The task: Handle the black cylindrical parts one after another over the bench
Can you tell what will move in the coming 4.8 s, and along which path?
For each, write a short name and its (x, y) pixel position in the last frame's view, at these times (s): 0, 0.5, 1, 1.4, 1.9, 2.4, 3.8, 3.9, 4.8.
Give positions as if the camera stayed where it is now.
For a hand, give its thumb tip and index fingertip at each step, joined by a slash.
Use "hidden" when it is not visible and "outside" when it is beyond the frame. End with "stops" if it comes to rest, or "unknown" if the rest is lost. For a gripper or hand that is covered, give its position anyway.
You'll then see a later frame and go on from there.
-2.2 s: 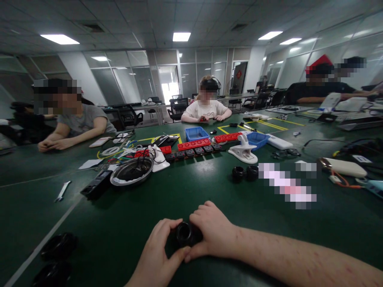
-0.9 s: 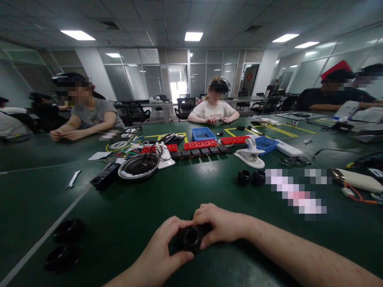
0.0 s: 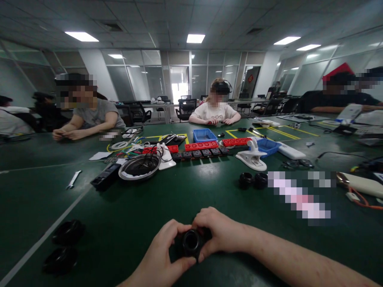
black cylindrical threaded body: (191, 242) (190, 239) (186, 235) (191, 240) (190, 237) (191, 238) (193, 245) (193, 244) (191, 238)
black ring-shaped cap nut: (191, 241) (190, 237) (186, 232) (191, 238) (190, 234) (191, 236) (193, 242) (193, 242) (191, 236)
left hand: (189, 256)/(193, 236) (189, 249)/(191, 228) (186, 244)/(187, 228) (187, 250)/(194, 230) (188, 248)/(191, 228) (188, 253)/(192, 232) (189, 263)/(193, 238) (190, 261)/(191, 238) (188, 254)/(189, 234)
right hand: (197, 264)/(196, 239) (202, 262)/(186, 231) (185, 263)/(197, 233) (202, 253)/(195, 237) (192, 269)/(192, 231) (191, 268)/(197, 237) (200, 266)/(199, 243) (194, 270)/(199, 242) (185, 272)/(196, 237)

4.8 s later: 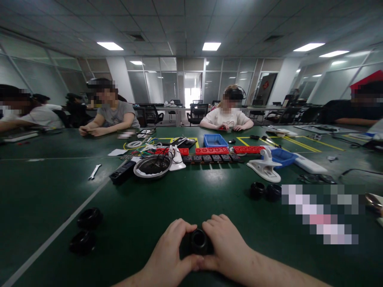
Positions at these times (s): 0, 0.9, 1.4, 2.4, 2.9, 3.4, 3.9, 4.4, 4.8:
left hand: (195, 257)/(197, 237) (194, 261)/(201, 237) (194, 254)/(198, 235) (195, 258)/(202, 236) (194, 256)/(201, 235) (195, 266)/(203, 241) (193, 265)/(205, 236) (195, 263)/(199, 233) (198, 262)/(199, 238)
right hand: (192, 274)/(203, 241) (203, 274)/(198, 240) (195, 266)/(206, 242) (201, 273)/(201, 237) (195, 272)/(206, 243) (207, 272)/(206, 248) (209, 272)/(199, 243) (199, 278)/(203, 239) (211, 263)/(201, 241)

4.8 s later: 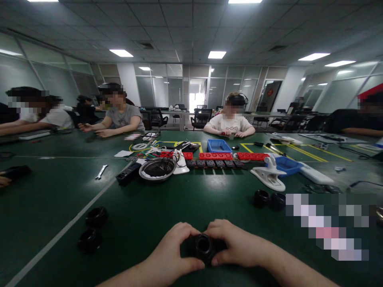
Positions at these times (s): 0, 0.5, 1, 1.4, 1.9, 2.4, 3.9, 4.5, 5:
left hand: (201, 267)/(202, 243) (201, 266)/(197, 237) (204, 266)/(202, 242) (199, 265)/(205, 240) (200, 262)/(201, 244) (200, 265)/(206, 236) (199, 260)/(204, 241) (198, 254)/(203, 236) (199, 255)/(200, 235)
right hand: (214, 269)/(204, 246) (202, 283)/(206, 244) (208, 271)/(206, 247) (207, 280)/(201, 239) (201, 276)/(209, 246) (213, 271)/(200, 238) (208, 277)/(202, 238) (201, 276)/(204, 240) (200, 270)/(207, 237)

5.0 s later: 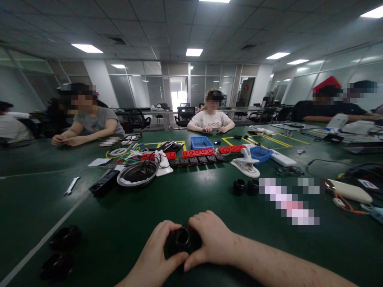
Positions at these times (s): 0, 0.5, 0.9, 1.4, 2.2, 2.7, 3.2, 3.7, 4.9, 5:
black cylindrical threaded body: (182, 240) (178, 245) (172, 236) (169, 250) (255, 219) (251, 208) (264, 206) (262, 216) hidden hidden
black ring-shaped cap nut: (182, 237) (190, 224) (195, 215) (190, 222) (190, 222) (190, 222) (190, 222) (192, 219) (269, 201) (267, 202)
left hand: (182, 252)/(183, 232) (185, 258)/(183, 240) (180, 248)/(174, 231) (179, 260)/(174, 245) outside/(192, 258) outside/(192, 255) outside/(192, 255) outside/(192, 258) (191, 280)/(193, 254) (191, 280)/(193, 254)
right hand: (183, 267)/(190, 233) (187, 243)/(183, 217) (193, 222)/(194, 210) (198, 240)/(199, 231) (249, 223)/(249, 206) (246, 209)/(250, 201) (262, 204)/(269, 199) (182, 225)/(190, 209) (262, 201)/(266, 192) (261, 204)/(264, 192)

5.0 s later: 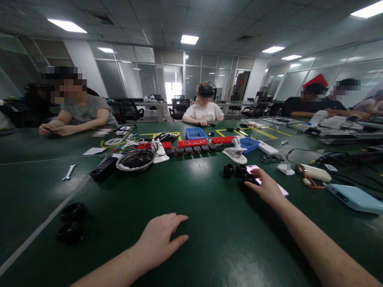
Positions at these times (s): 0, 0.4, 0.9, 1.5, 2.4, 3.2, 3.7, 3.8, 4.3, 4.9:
black cylindrical fitting with nut: (74, 212) (74, 212) (83, 207) (93, 202) (187, 223) stops
left hand: (187, 235)/(188, 219) (185, 233)/(187, 222) (121, 187)/(114, 169) (98, 196)/(93, 195) (164, 197)/(171, 203) (164, 199)/(173, 200) (163, 195)/(173, 192) (163, 194)/(170, 188) (165, 195)/(172, 187) (174, 216)/(173, 186)
right hand: (245, 182)/(248, 172) (260, 172)/(258, 186) (227, 196)/(226, 183) (227, 198)/(223, 192) (228, 191)/(231, 203) (224, 198)/(219, 200) (199, 193)/(204, 208) (200, 193)/(202, 206) (201, 190)/(207, 209) (198, 203)/(190, 193)

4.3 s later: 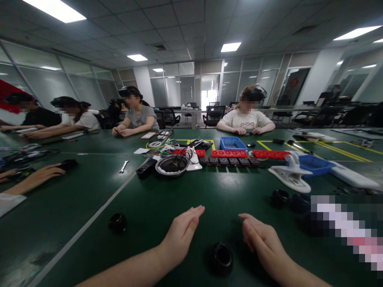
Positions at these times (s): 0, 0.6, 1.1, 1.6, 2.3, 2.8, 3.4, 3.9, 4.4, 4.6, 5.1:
black cylindrical fitting with nut: (222, 257) (222, 257) (221, 255) (218, 245) (223, 259) (221, 253) (221, 252) (221, 250) (221, 256) (220, 252) (220, 251)
left hand: (199, 215)/(206, 205) (210, 248)/(208, 206) outside/(228, 241) (222, 270)/(217, 232) (222, 286)/(224, 250) (220, 277)/(226, 244) (220, 276)/(223, 243) (224, 279)/(219, 243) (223, 281)/(223, 248) (224, 273)/(217, 247) (221, 272)/(220, 246)
right hand: (244, 221)/(250, 250) (238, 236)/(228, 219) (236, 285)/(220, 252) (218, 280)/(224, 245) (227, 286)/(229, 259) outside/(222, 255) (224, 279)/(217, 248) (219, 274)/(225, 252) (231, 279)/(225, 259) (218, 265)/(223, 255) (223, 270)/(223, 261)

